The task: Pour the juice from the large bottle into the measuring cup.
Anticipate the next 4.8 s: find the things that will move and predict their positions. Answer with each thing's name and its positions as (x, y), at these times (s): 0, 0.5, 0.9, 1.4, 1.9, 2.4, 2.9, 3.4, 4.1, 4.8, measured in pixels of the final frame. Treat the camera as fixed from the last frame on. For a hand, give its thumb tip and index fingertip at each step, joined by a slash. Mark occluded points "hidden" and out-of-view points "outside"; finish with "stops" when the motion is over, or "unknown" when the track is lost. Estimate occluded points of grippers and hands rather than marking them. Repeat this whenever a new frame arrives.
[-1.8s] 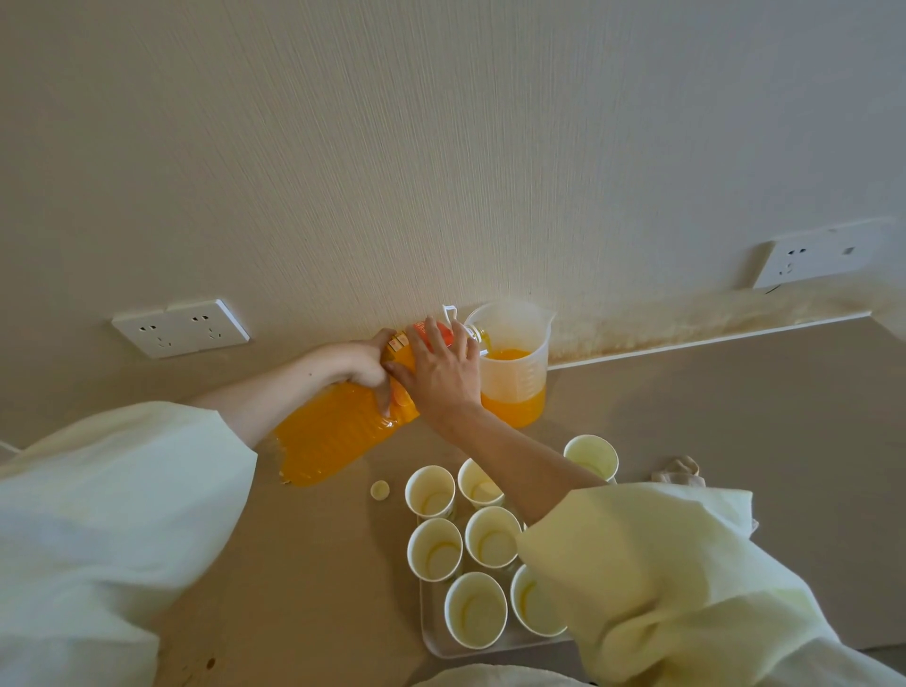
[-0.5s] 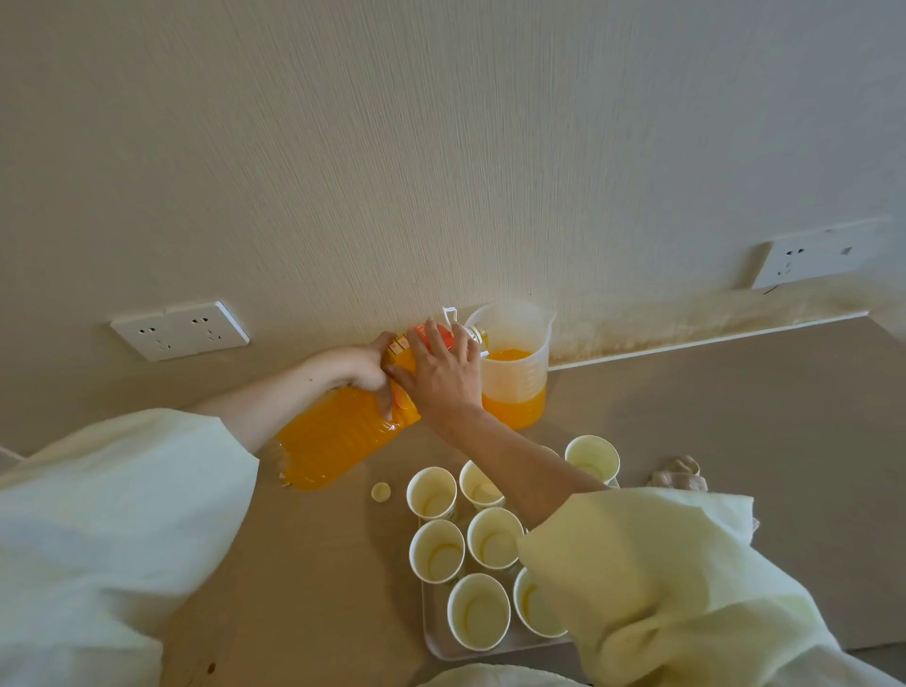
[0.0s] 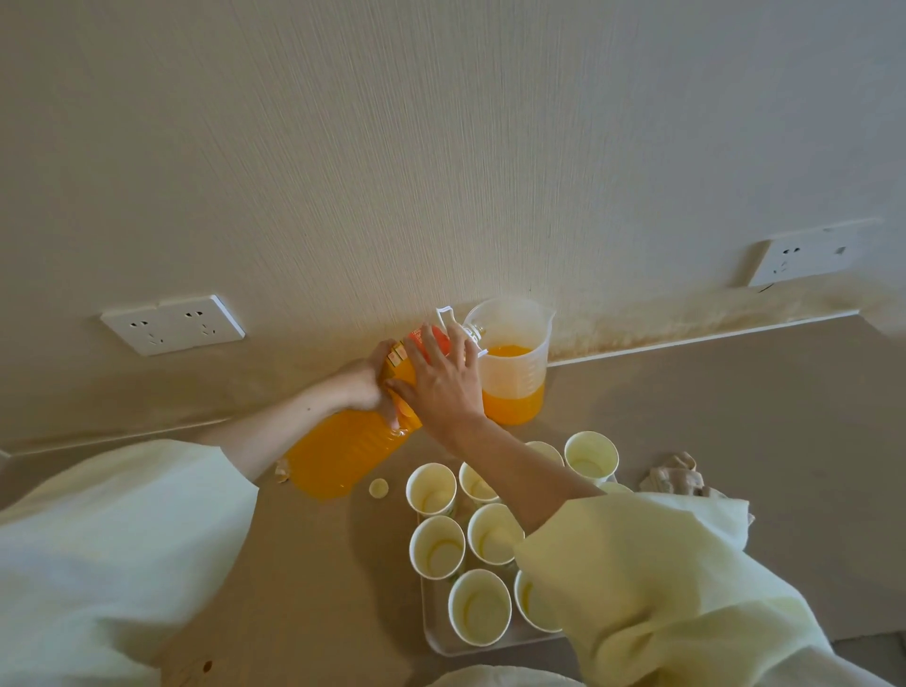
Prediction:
large orange juice bottle: hidden (380, 384) (378, 376) (399, 367) (396, 377) stops
small white bottle cap: (378, 487) (378, 487) (378, 487) (378, 487) (378, 487) (380, 487) (330, 329) (352, 298) hidden hidden

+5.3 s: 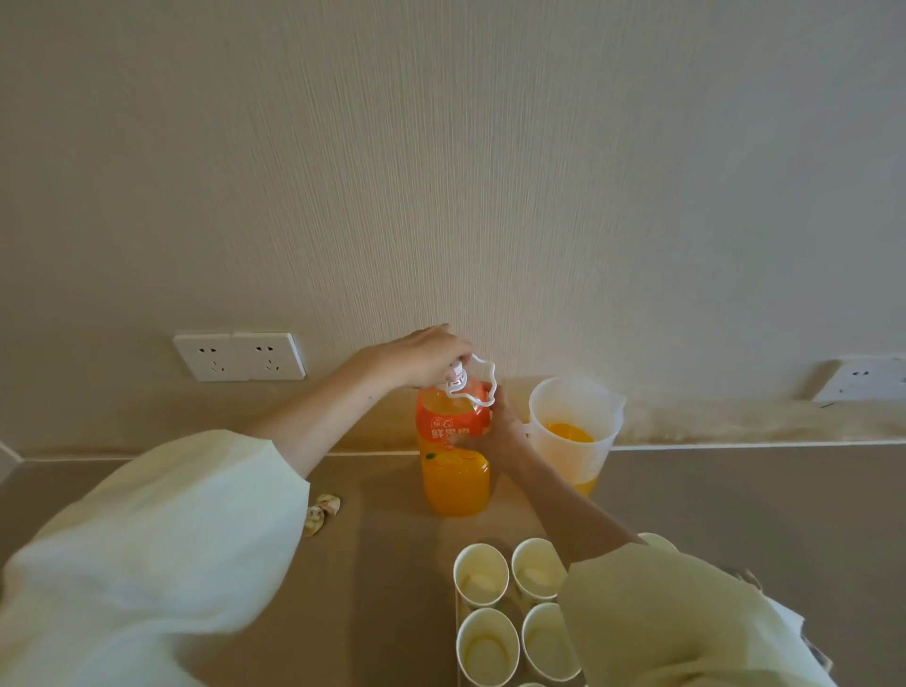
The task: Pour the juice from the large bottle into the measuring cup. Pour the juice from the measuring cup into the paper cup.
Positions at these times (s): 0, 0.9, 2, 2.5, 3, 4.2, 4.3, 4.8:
translucent plastic measuring cup: (573, 432) (573, 432) (573, 432) (573, 435) (591, 431) (675, 461) (687, 491) (759, 669)
left hand: (453, 369)/(458, 367) (460, 368)/(450, 372) (532, 466)/(520, 446) (523, 438)/(523, 437) (575, 437)/(572, 443) (660, 442)/(613, 447) (674, 474)/(624, 477) (730, 599)/(647, 642)
right hand: (443, 440)/(476, 386) (441, 440)/(476, 385) (588, 490)/(624, 462) (555, 473)/(614, 423) (573, 471)/(612, 423) (718, 471)/(638, 461) (731, 495)/(650, 480) (771, 629)/(696, 601)

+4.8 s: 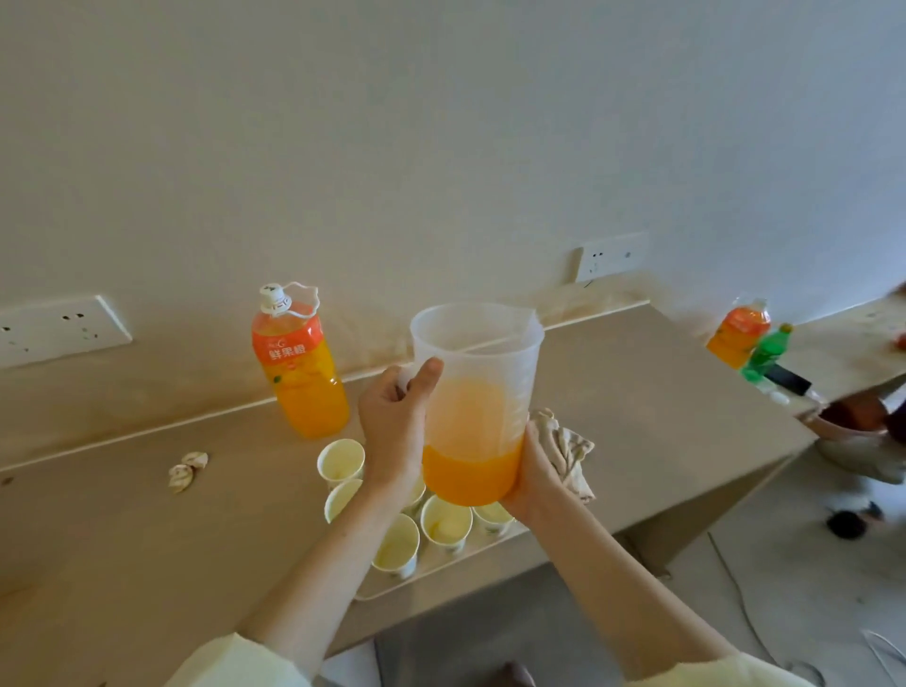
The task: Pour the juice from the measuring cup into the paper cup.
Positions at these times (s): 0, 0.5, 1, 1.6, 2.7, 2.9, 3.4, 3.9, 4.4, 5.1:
translucent plastic measuring cup: (474, 404) (502, 429) (522, 494) (550, 582) (533, 585) (532, 585) (534, 581) (536, 580) (536, 582) (537, 588)
left hand: (439, 358)/(402, 405) (459, 377)/(439, 434) (462, 453)/(458, 517) (486, 543)/(486, 618) (491, 523)/(491, 584) (491, 523)/(493, 585) (492, 513)/(491, 576) (491, 512)/(491, 570) (490, 513)/(490, 572) (494, 518)/(493, 579)
right hand: (521, 410)/(478, 410) (514, 439)/(480, 442) (502, 512)/(488, 524) (521, 540)/(507, 595) (508, 557)/(483, 611) (506, 559)/(479, 610) (504, 561)/(477, 609) (505, 560)/(479, 607) (506, 564)/(479, 608) (505, 566)/(479, 614)

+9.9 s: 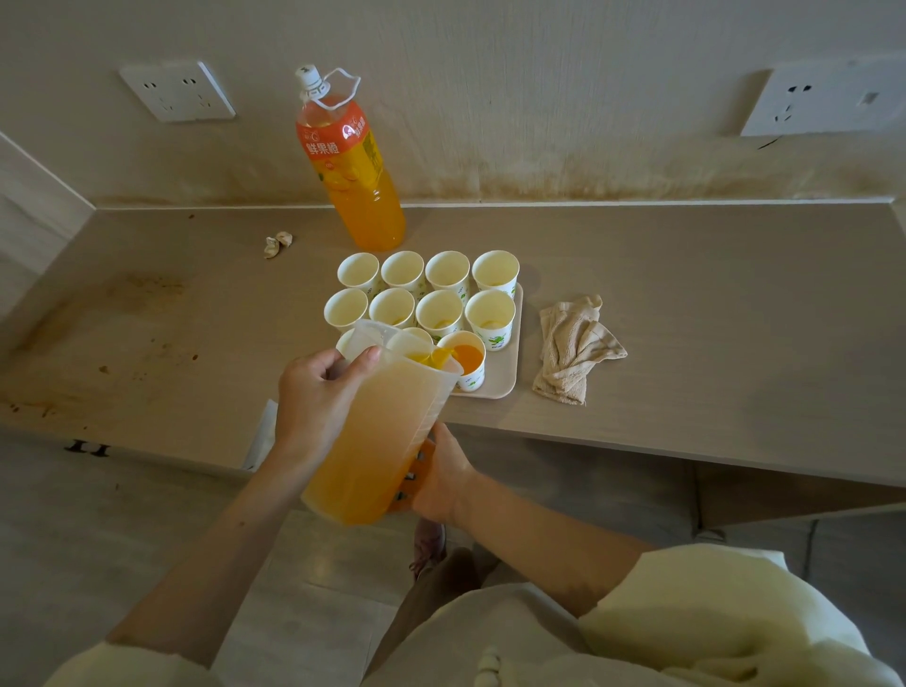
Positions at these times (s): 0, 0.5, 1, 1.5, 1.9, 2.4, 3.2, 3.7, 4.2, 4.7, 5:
translucent plastic measuring cup: (378, 422) (378, 423) (376, 423) (377, 425) (377, 424) (378, 423) (377, 422) (378, 417) (380, 409) (382, 375) (390, 343)
left hand: (378, 347)/(337, 390) (376, 349)/(336, 393) (375, 348)/(335, 391) (375, 350)/(336, 394) (375, 351)/(333, 393) (377, 349)/(333, 392) (375, 347)/(334, 390) (376, 340)/(336, 382) (375, 332)/(336, 373) (363, 293)/(331, 338) (382, 256)/(345, 293)
right hand: (428, 413)/(390, 433) (425, 414)/(390, 433) (425, 415)/(388, 433) (424, 416)/(389, 435) (423, 416)/(388, 434) (426, 412)/(390, 433) (428, 412)/(387, 432) (429, 404)/(392, 426) (430, 397)/(394, 418) (439, 366)/(384, 393) (450, 346)/(407, 376)

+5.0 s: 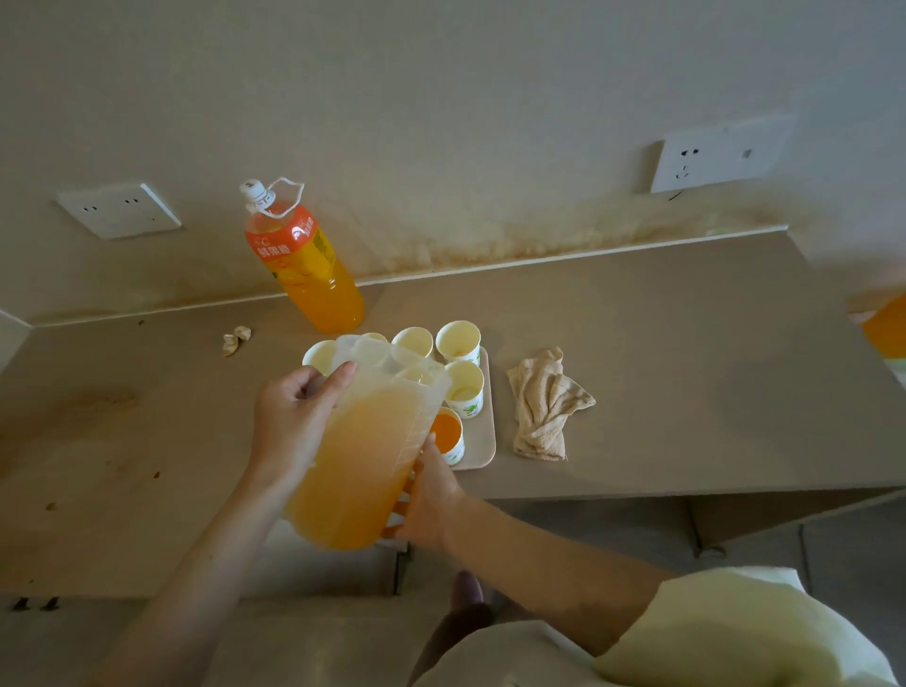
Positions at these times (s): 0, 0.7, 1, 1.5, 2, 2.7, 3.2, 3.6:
translucent plastic measuring cup: (367, 442) (368, 414) (364, 416) stops
left hand: (348, 363)/(315, 406) (363, 332)/(330, 370) (361, 335)/(326, 372) (361, 337)/(333, 374) (360, 337)/(324, 373) (360, 335)/(325, 370) (365, 337)/(328, 375) (368, 338)/(330, 373)
right hand: (426, 430)/(388, 466) (422, 408)/(393, 434) (417, 410)/(392, 431) (415, 411)/(391, 432) (413, 413)/(386, 434) (410, 414)/(384, 429) (430, 417)/(404, 425) (408, 397)/(438, 392)

